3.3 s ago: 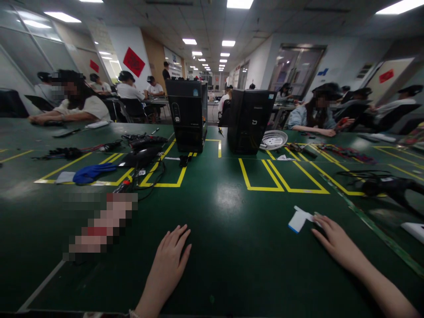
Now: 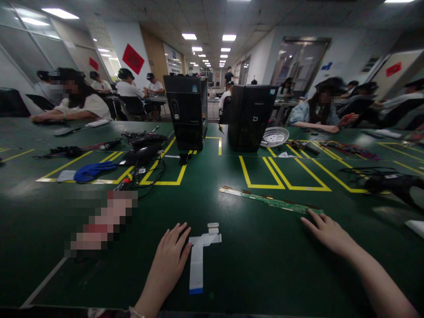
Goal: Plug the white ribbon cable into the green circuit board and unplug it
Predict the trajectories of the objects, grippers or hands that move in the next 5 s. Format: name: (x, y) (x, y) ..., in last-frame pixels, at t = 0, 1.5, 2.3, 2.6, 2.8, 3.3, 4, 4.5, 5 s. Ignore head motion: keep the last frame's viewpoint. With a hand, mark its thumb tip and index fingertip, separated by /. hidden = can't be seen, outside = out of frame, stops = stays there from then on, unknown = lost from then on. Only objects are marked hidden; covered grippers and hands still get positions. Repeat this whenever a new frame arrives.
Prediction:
white ribbon cable: (198, 250) (198, 250) (203, 243) (210, 241) stops
long green circuit board: (270, 201) (218, 204) (201, 212) (203, 212) (205, 211) (205, 212) (206, 211) (206, 211) hidden
left hand: (191, 243)/(191, 228) (195, 242)/(195, 227) (220, 249)/(220, 233) (228, 247)/(228, 230) stops
right hand: (303, 219)/(306, 211) (254, 227)/(248, 208) (235, 231)/(228, 214) unknown

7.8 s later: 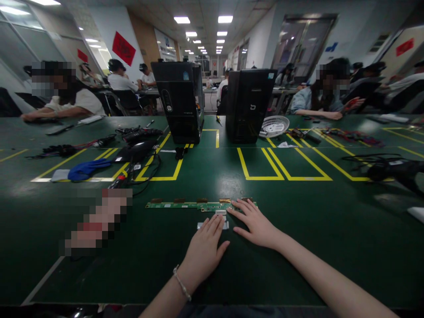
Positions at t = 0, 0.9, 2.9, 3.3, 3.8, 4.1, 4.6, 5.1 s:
white ribbon cable: (208, 232) (207, 235) hidden (344, 205) (352, 219) (353, 220) (317, 232) (254, 248)
long green circuit board: (201, 206) (201, 206) hidden (365, 207) (385, 224) stops
left hand: (227, 240)/(226, 220) (182, 239)/(183, 222) stops

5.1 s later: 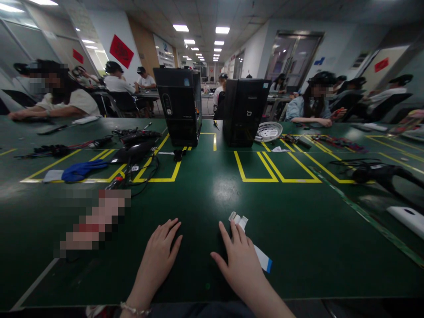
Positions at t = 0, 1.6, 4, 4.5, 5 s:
white ribbon cable: (250, 246) (203, 245) stops
long green circuit board: (366, 217) (366, 217) hidden (222, 207) (195, 212)
right hand: (215, 252)/(220, 223) (288, 217)/(296, 204) unknown

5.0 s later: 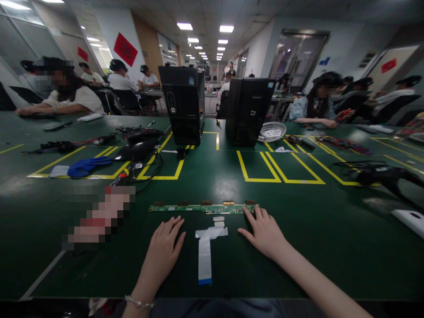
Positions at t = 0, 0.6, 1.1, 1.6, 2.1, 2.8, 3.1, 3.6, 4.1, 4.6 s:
left hand: (183, 233)/(185, 220) (185, 233)/(186, 220) (229, 245)/(228, 227) (234, 246)/(231, 226) (234, 247)/(230, 225) (231, 248)/(230, 225) (229, 248)/(230, 223) (231, 250)/(230, 222) (219, 230)/(224, 212) (190, 240)/(194, 226)
right hand: (238, 227)/(244, 207) (240, 224)/(233, 210) (237, 227)/(230, 211) (237, 227)/(231, 212) (238, 229)/(231, 213) (239, 232)/(231, 212) (239, 232)/(231, 212) (239, 232)/(231, 212) (239, 230)/(231, 213) (232, 238)/(223, 220)

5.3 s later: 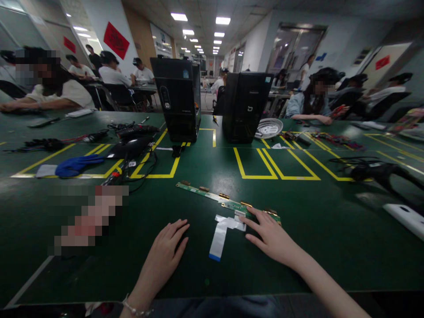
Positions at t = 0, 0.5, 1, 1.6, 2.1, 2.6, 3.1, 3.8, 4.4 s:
white ribbon cable: (223, 230) (299, 213) (338, 204) (339, 204) (339, 212) (286, 223) (216, 238) (203, 240) (203, 240)
long green circuit board: (227, 202) (311, 199) (356, 202) (360, 203) (376, 216) (376, 216) (376, 216) (376, 216) (367, 214)
right hand: (246, 236)/(239, 218) (324, 236)/(318, 227) (357, 221)/(362, 219) (360, 219)/(363, 219) (360, 219)/(363, 222) unknown

